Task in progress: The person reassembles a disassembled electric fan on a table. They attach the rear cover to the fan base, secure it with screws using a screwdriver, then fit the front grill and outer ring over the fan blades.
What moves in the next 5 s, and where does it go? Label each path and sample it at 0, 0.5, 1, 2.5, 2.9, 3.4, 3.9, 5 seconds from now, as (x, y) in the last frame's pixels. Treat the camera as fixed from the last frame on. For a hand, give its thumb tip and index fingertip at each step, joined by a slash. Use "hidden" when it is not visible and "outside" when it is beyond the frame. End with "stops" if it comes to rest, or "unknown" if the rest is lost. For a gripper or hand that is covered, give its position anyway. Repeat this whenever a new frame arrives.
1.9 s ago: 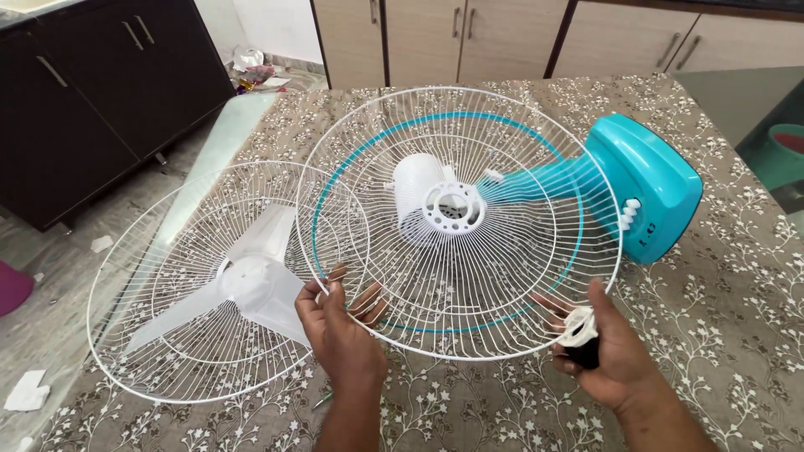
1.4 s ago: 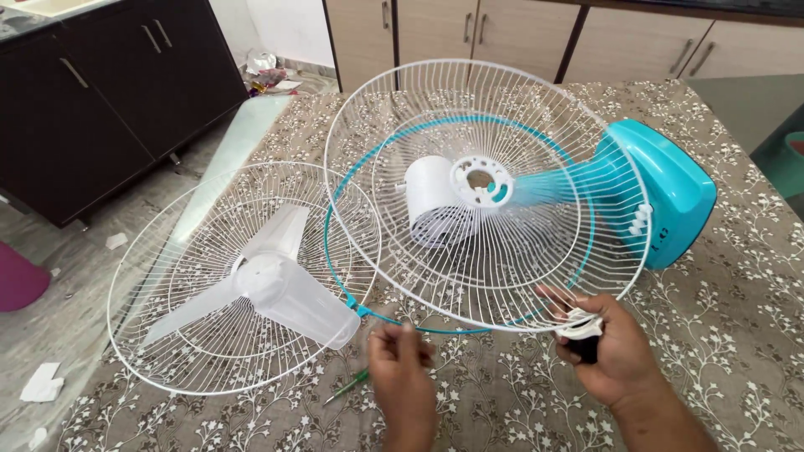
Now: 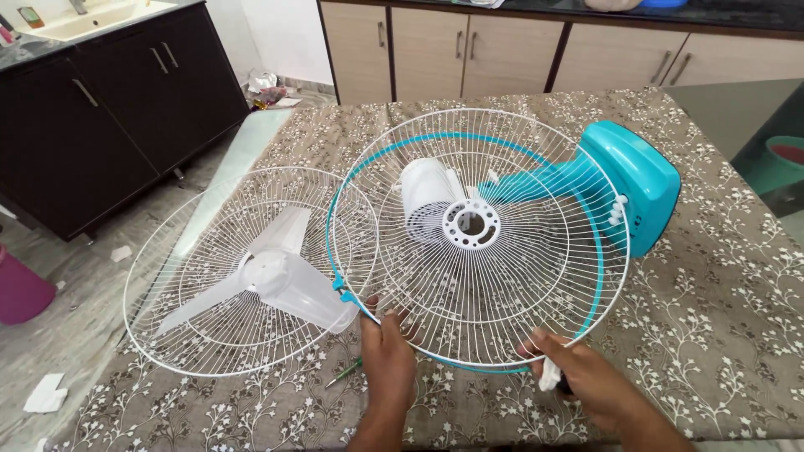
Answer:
white wire rear grill with perforated hub: (472, 226) (485, 252) (513, 281) (514, 289) (514, 289) (512, 286) (513, 290) (502, 287)
teal plastic outer ring: (465, 251) (485, 277) (508, 307) (516, 311) (516, 311) (519, 309) (516, 315) (508, 309)
black blade knob: (565, 383) (669, 350) (544, 359) (275, 325) (264, 347) stops
white plastic lock nut: (550, 373) (665, 340) (529, 336) hidden (257, 315) stops
left hand: (390, 315)/(374, 297) (385, 331)/(367, 311) (400, 350)/(369, 335) (291, 319)/(259, 306) (396, 363)/(374, 357) (397, 351)/(369, 347) (390, 342)/(397, 331) (379, 339)/(380, 321)
right hand: (543, 332)/(527, 354) (685, 300)/(632, 319) (560, 302)/(520, 328) (508, 307)/(464, 325) (502, 310)/(464, 327) (493, 313)/(461, 326) (538, 264)/(543, 262) (617, 180)/(629, 165)

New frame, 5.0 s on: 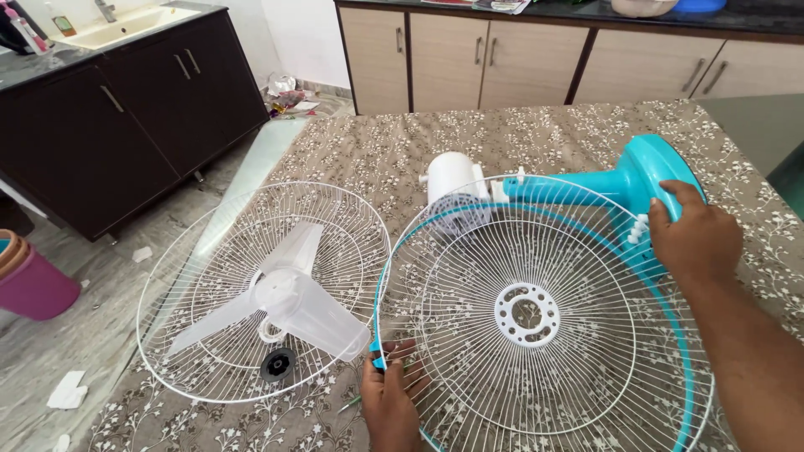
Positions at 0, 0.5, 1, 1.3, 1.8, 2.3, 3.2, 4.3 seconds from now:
white wire rear grill with perforated hub: (528, 315) (547, 343) (540, 339) (538, 336) (535, 328) (524, 323) stops
teal plastic outer ring: (534, 339) (547, 361) (556, 371) (545, 372) (534, 378) (525, 366) (522, 356) (521, 351)
left hand: (395, 362)/(397, 343) (405, 356)/(411, 341) (409, 343)/(411, 331) (409, 339)/(414, 341) (412, 360)/(378, 338) (403, 371)/(377, 328) (395, 356)/(365, 329) (393, 354)/(367, 326)
right hand: (655, 204)/(669, 189) (640, 216)/(669, 183) (656, 223)/(678, 184) (677, 298)/(691, 255) (691, 361)/(682, 372) (659, 355)/(662, 363) (652, 352)/(657, 375) (682, 344)/(684, 329)

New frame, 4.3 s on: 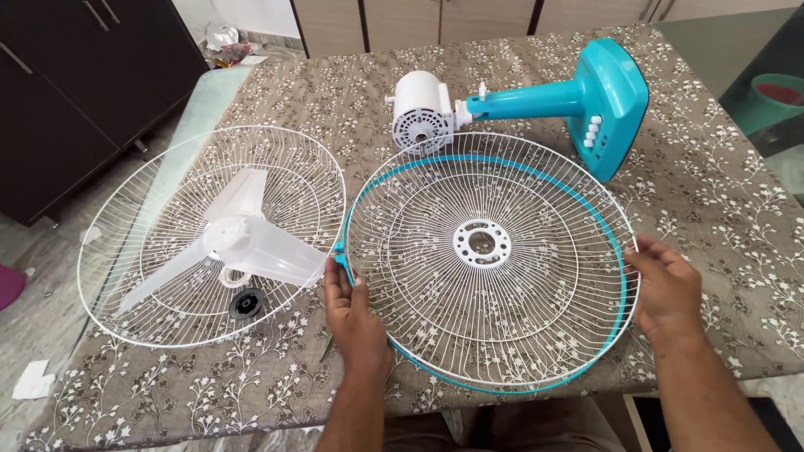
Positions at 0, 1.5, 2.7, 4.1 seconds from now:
white wire rear grill with perforated hub: (482, 245) (485, 249) (495, 277) (496, 278)
teal plastic outer ring: (485, 272) (498, 278) (510, 307) (510, 305)
left hand: (360, 281)/(333, 259) (376, 301)/(335, 264) (364, 309)/(336, 273) (366, 307)/(340, 259)
right hand: (631, 250)/(634, 237) (637, 244)/(635, 235) (653, 260)/(643, 259) (642, 250)/(635, 252)

